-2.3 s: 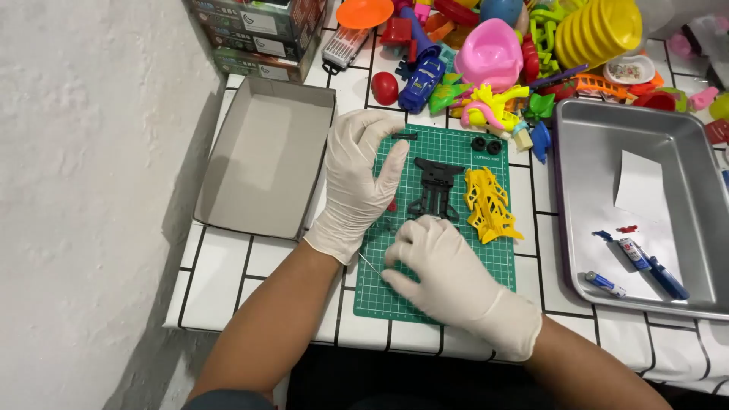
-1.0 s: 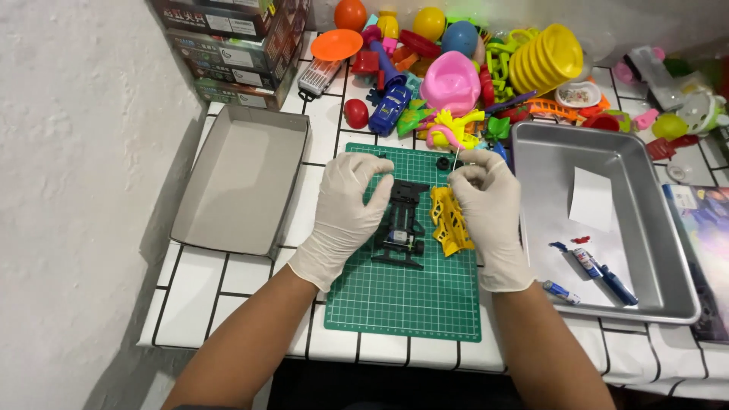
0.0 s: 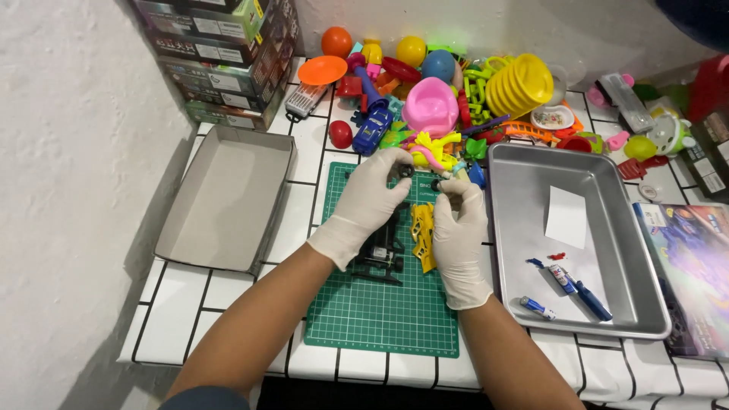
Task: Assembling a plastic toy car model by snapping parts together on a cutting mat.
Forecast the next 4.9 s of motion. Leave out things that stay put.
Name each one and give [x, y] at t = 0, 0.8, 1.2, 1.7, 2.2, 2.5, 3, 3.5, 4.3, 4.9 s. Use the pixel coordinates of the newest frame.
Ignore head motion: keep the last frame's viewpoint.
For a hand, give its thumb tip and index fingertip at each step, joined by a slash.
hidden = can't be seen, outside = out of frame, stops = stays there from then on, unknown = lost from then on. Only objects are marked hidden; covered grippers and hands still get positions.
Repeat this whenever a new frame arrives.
thin metal axle: hidden [382, 211] [381, 213] [382, 214] [382, 214] [383, 219] [387, 222] [385, 208] [399, 187] hidden
small black wheel: [404, 171] [365, 201] [364, 201] [365, 202] [365, 204] [369, 209] [375, 215] [373, 208] [379, 209] [427, 193]
left hand: [410, 182]/[414, 161] [375, 213]/[376, 187] [372, 210]/[378, 190] [370, 209]/[378, 188] [370, 212]/[377, 189] [373, 218]/[377, 196] [379, 224]/[384, 203] [382, 220]/[382, 197] [385, 216]/[384, 195] [376, 224]/[360, 226]
right hand: [442, 194]/[441, 181] [391, 216]/[387, 210] [393, 220]/[385, 216] [393, 219]/[385, 215] [394, 223]/[386, 218] [394, 222]/[387, 222] [398, 226]/[391, 230] [399, 215]/[393, 195] [381, 219]/[388, 203] [432, 195]/[427, 179]

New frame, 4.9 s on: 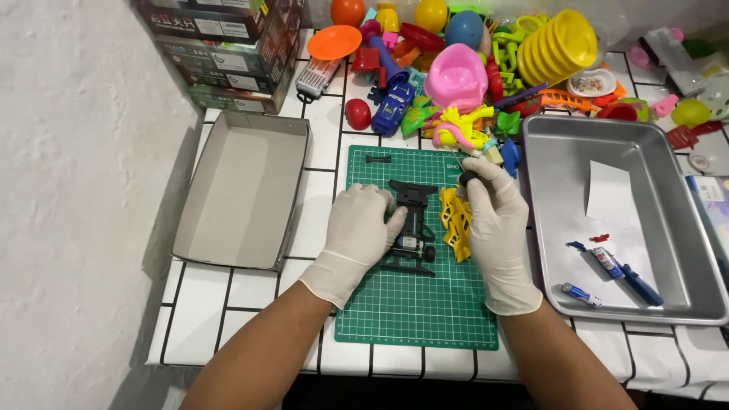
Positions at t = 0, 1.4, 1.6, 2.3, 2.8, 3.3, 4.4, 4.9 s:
black toy car chassis: [410, 228] [409, 220] [408, 218] [406, 212] [408, 214] [413, 217] [420, 210] [420, 210]
thin metal axle: hidden [448, 168] [448, 172] [448, 185] [440, 185] [436, 190] hidden hidden
small black wheel: [467, 179] [476, 173] [474, 180] [470, 187] [462, 185] [448, 189] stops
left hand: [406, 213]/[387, 215] [398, 204]/[385, 219] [397, 203]/[385, 216] [393, 198]/[384, 212] [396, 199]/[386, 213] [403, 203]/[390, 215] [413, 201]/[406, 182] [414, 200]/[408, 180]
right hand: [471, 180]/[466, 162] [471, 181]/[472, 164] [472, 188]/[470, 172] [466, 187]/[465, 175] [457, 189]/[456, 175] [443, 195]/[443, 179] [448, 188]/[449, 174] [449, 188]/[447, 174]

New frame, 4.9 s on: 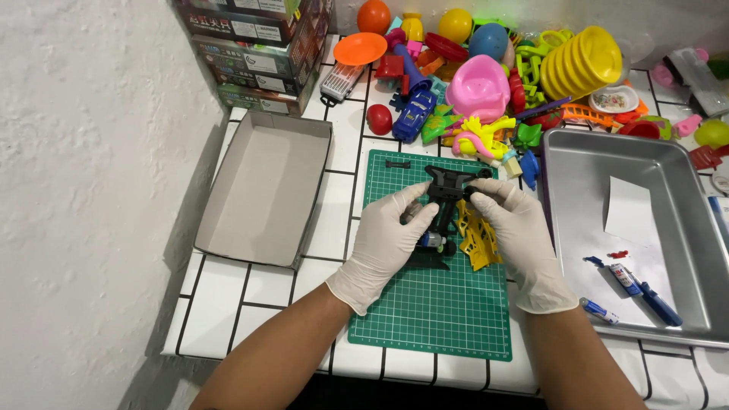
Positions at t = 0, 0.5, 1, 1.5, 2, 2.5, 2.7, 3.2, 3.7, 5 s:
black toy car chassis: [442, 216] [442, 218] [440, 215] [439, 218] [438, 217] [440, 216] [439, 215] [439, 223] [438, 232] [439, 218]
left hand: [436, 206]/[431, 186] [436, 207]/[432, 188] [435, 203]/[432, 187] [441, 201]/[437, 186] [436, 200]/[431, 185] [441, 199]/[433, 188] [434, 195]/[434, 186] [439, 205]/[439, 195] [444, 211]/[434, 204] [433, 199]/[432, 188]
right hand: [471, 197]/[469, 183] [472, 198]/[470, 185] [472, 192]/[471, 180] [470, 193]/[470, 183] [473, 193]/[474, 183] [471, 195]/[472, 187] [466, 204]/[472, 184] [446, 216]/[452, 175] [449, 217]/[447, 181] [470, 196]/[471, 194]

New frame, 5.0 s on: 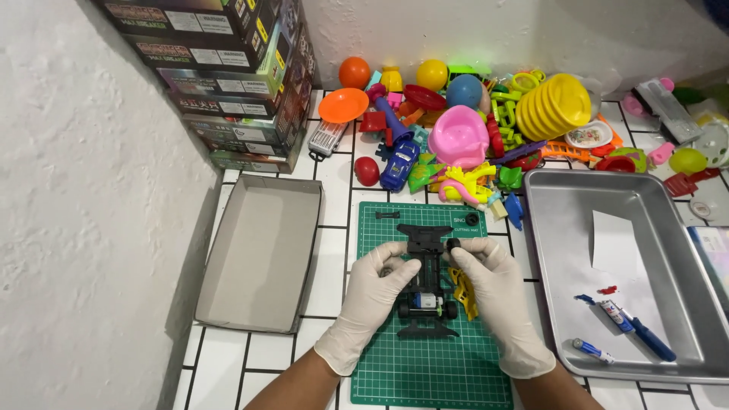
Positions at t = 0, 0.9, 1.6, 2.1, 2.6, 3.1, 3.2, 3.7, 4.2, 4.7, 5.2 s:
black toy car chassis: [427, 279] [425, 279] [419, 283] [417, 285] [416, 285] [416, 284] [416, 284] [417, 286] [428, 290] stops
small black wheel: [452, 245] [450, 247] [450, 250] [449, 251] [448, 251] [448, 252] [446, 251] [446, 253] [447, 251] [440, 262] [439, 255]
left hand: [419, 262]/[418, 247] [421, 264]/[415, 250] [418, 260]/[417, 248] [408, 254]/[415, 255] [414, 252]/[417, 247] [413, 255]/[415, 246] [414, 256]/[416, 248] [415, 258]/[418, 248] [424, 264]/[428, 249] [429, 268]/[428, 261] [431, 268]/[430, 266]
right hand: [456, 252]/[456, 248] [451, 250]/[451, 256] [447, 253]/[449, 257] [451, 258]/[452, 259] [449, 255]/[451, 259] [446, 255]/[448, 258] [446, 255]/[447, 258] [446, 256]/[446, 259] [451, 255]/[448, 251] [435, 277]/[443, 235] [440, 270]/[442, 248]

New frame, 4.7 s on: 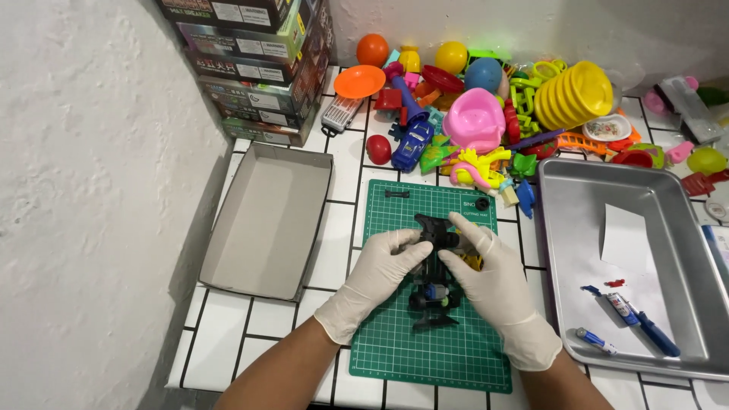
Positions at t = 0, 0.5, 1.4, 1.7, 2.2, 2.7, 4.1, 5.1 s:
black toy car chassis: [434, 271] [437, 273] [434, 257] [434, 258] [446, 261] [533, 224] [450, 251] [444, 251]
small black wheel: [450, 240] [450, 234] [450, 222] [452, 226] [462, 227] [572, 205] [476, 219] [470, 223]
small black wheel: [482, 203] [482, 203] [482, 203] [482, 203] [482, 203] [482, 203] [411, 226] [414, 226]
left hand: [440, 244]/[439, 238] [441, 245]/[441, 243] [422, 233]/[426, 230] [423, 233]/[425, 229] [441, 239]/[442, 230] [482, 225]/[485, 212] [423, 233]/[413, 211] [422, 233]/[414, 214]
right hand: [444, 255]/[456, 214] [449, 249]/[453, 227] [453, 247]/[462, 217] [442, 251]/[451, 223] [446, 247]/[458, 226] [550, 213]/[567, 205] [462, 236]/[479, 221] [457, 240]/[474, 224]

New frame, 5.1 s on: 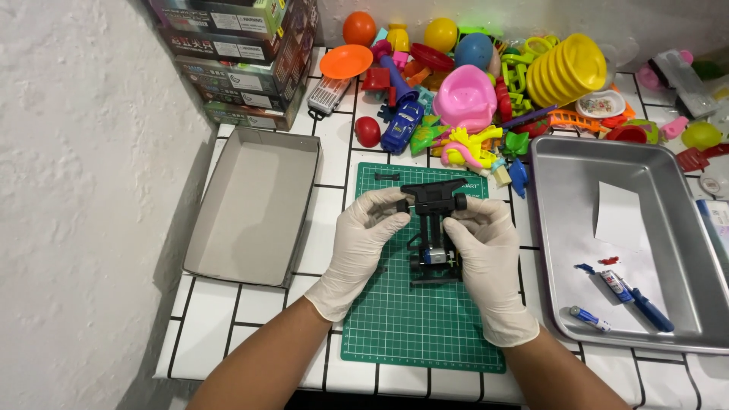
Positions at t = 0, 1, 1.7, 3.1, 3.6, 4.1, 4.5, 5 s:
small black wheel: [402, 206] [404, 208] [405, 209] [416, 190] [402, 206] [400, 210] [403, 208] [409, 196]
left hand: [410, 213]/[402, 194] [408, 216]/[402, 197] [412, 216]/[403, 197] [425, 229]/[423, 220] [416, 217]/[405, 191] [415, 215]/[408, 199] [418, 216]/[408, 192] [425, 223]/[422, 215]
right hand: [447, 219]/[465, 202] [445, 220]/[460, 204] [440, 221]/[455, 204] [439, 213]/[471, 186] [435, 221]/[456, 199] [437, 222]/[456, 203] [436, 222]/[457, 202] [440, 215]/[461, 211]

